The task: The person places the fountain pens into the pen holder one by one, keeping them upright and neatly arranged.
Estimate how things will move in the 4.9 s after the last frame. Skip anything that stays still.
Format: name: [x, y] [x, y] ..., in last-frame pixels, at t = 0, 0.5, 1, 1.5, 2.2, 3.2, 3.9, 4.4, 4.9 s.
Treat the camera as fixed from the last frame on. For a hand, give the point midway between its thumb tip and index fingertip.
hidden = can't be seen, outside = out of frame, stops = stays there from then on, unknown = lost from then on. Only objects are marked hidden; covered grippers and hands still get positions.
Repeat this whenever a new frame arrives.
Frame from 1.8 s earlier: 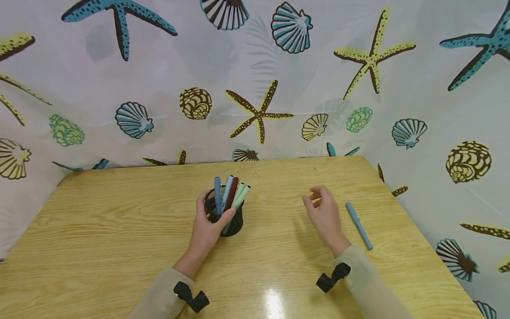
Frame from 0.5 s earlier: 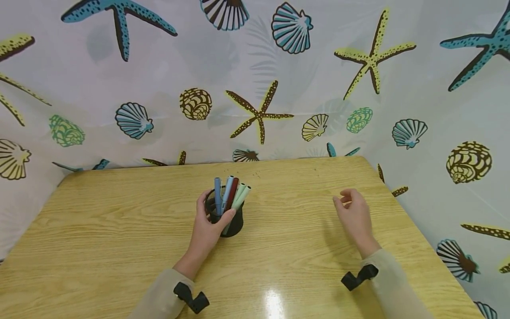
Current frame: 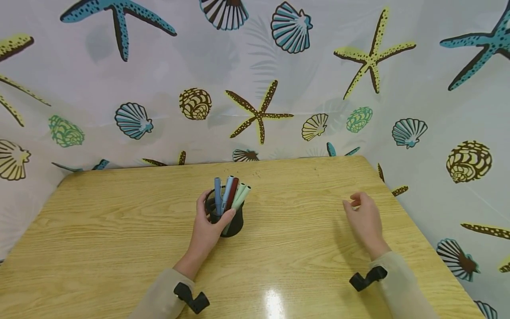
blue fountain pen: [357, 223] [357, 223] [357, 223] [355, 220] [355, 218] [352, 216] [344, 212] [334, 210] [325, 207]
right hand: [324, 195] [329, 197] [331, 201] [331, 205] [330, 211] [328, 209] [319, 203] [310, 200] [301, 195]

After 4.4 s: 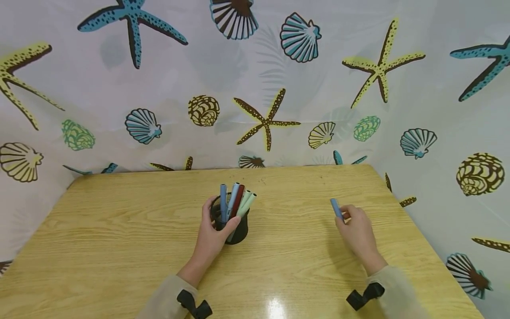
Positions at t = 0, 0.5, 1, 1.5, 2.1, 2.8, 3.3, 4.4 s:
blue fountain pen: [341, 219] [332, 215] [318, 211] [306, 207] [290, 204] [272, 198] [261, 194] [250, 193]
right hand: [316, 208] [307, 203] [295, 198] [285, 194] [272, 193] [257, 189] [248, 185] [238, 185]

